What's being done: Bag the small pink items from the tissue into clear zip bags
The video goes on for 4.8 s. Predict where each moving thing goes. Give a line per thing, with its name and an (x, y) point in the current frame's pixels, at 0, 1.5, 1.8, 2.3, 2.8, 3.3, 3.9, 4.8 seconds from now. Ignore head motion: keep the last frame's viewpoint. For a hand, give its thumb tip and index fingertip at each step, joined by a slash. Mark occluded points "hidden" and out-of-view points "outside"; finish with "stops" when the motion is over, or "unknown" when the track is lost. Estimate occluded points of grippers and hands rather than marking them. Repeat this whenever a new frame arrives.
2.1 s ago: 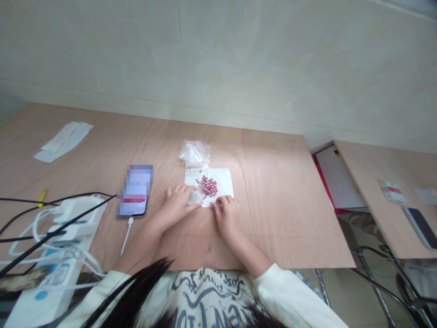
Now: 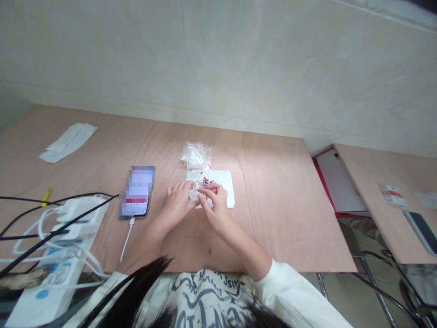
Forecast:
small clear zip bag: (195, 193) (213, 199) (214, 200) (215, 198) (263, 190) stops
small clear zip bag: hidden hidden hidden hidden hidden (201, 162) (196, 188) (200, 195)
left hand: (200, 198)/(196, 187) (213, 194)/(212, 197) (215, 194)/(214, 197) (210, 190)/(209, 195) (188, 177)/(191, 176) (195, 169)/(201, 167) (203, 194)/(199, 202) (202, 212)/(199, 216)
right hand: (200, 196)/(198, 193) (219, 194)/(219, 197) (218, 192)/(218, 196) (222, 194)/(222, 195) (266, 187)/(279, 188) (235, 181)/(228, 184) (213, 214)/(201, 196) (201, 207)/(203, 212)

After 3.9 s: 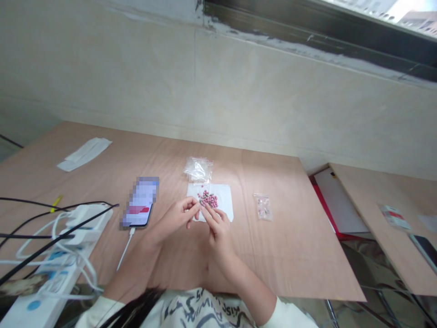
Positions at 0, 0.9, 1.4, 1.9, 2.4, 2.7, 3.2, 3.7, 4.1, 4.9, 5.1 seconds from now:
small clear zip bag: (197, 200) (200, 206) (201, 205) (200, 199) (200, 210) (200, 212) (198, 207) stops
left hand: (203, 204)/(199, 213) (201, 222)/(199, 227) (201, 221)/(199, 226) (198, 209)/(196, 212) (191, 217)/(206, 202) (202, 228)/(212, 207) (200, 218)/(202, 201) stops
right hand: (212, 226)/(202, 207) (201, 217)/(202, 223) (204, 216)/(201, 219) (210, 212)/(210, 215) (201, 221)/(204, 227) (210, 207)/(213, 215) (219, 208)/(217, 205) (213, 208)/(212, 205) (213, 210)/(211, 208) (218, 208)/(216, 207) (217, 207)/(215, 207)

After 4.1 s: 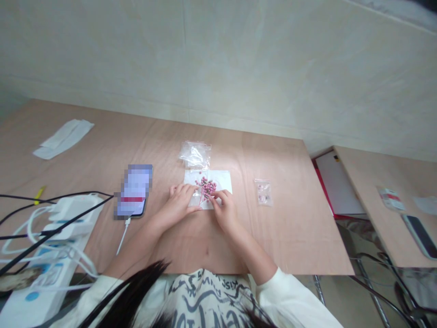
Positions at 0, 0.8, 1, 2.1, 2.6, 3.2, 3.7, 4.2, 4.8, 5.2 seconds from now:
left hand: (201, 207)/(199, 190) (201, 207)/(199, 190) (200, 206)/(199, 190) (183, 190)/(185, 186) (183, 191)/(187, 191) stops

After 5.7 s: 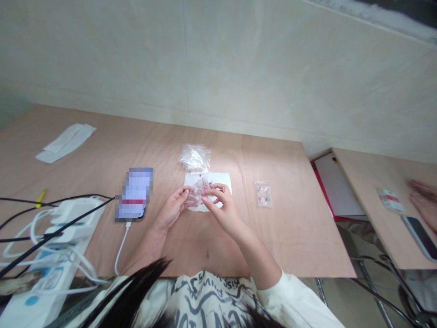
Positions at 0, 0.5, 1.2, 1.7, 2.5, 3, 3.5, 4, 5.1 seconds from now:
small clear zip bag: (197, 193) (204, 199) (207, 204) (209, 205) (264, 191) stops
small clear zip bag: hidden hidden hidden hidden hidden hidden (215, 155) (212, 200) (198, 208)
left hand: (192, 192)/(194, 191) (193, 194)/(196, 190) (201, 198)/(201, 202) (209, 204)/(210, 207) (191, 191)/(194, 191) (190, 197)/(191, 198) (185, 195)/(188, 192) (202, 207)/(203, 205) (195, 213)/(210, 198)
right hand: (206, 197)/(204, 194) (215, 198)/(211, 193) (217, 199)/(219, 204) (212, 202)/(213, 204) (265, 188)/(263, 192) (213, 168)/(214, 156) (222, 160)/(216, 158) (228, 195)/(221, 198) (206, 208)/(210, 215)

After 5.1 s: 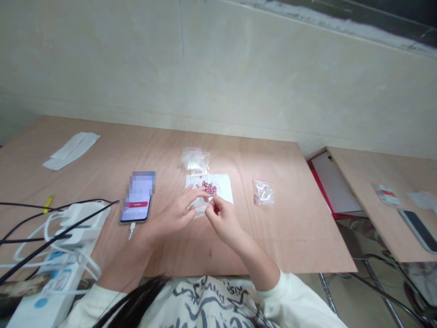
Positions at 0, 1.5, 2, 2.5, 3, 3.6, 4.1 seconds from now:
small clear zip bag: (200, 206) (198, 197) stops
left hand: (197, 211)/(211, 197) (202, 203)/(201, 191) stops
right hand: (208, 206)/(212, 213) (212, 193)/(211, 190) (214, 192)/(212, 191) (218, 198)/(217, 196) (219, 196)/(217, 197) (214, 195)/(212, 195) (217, 190)/(215, 189)

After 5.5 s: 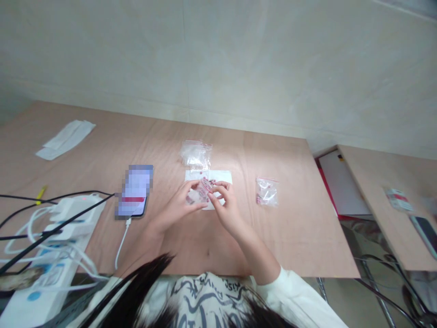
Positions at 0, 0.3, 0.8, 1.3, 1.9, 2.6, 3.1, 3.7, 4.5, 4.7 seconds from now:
small clear zip bag: (200, 191) (206, 197) (206, 198) (207, 198) (206, 200) (207, 196) (210, 202) (256, 190) (262, 191) (260, 193)
left hand: (205, 200)/(202, 185) (201, 189)/(201, 190) (202, 187)/(201, 191) (205, 189)/(203, 193) (204, 190)/(199, 195) (205, 188)/(205, 190) (208, 191)/(205, 194) (204, 186)/(205, 191) (190, 186)/(191, 191) (190, 187)/(192, 191)
right hand: (209, 195)/(208, 194) (217, 191)/(218, 189) (216, 189)/(217, 193) (213, 190)/(217, 194) (213, 190)/(218, 195) (212, 186)/(218, 191) (209, 190)/(215, 195) (259, 182)/(255, 186) (274, 188)/(271, 188) (264, 189)/(270, 189)

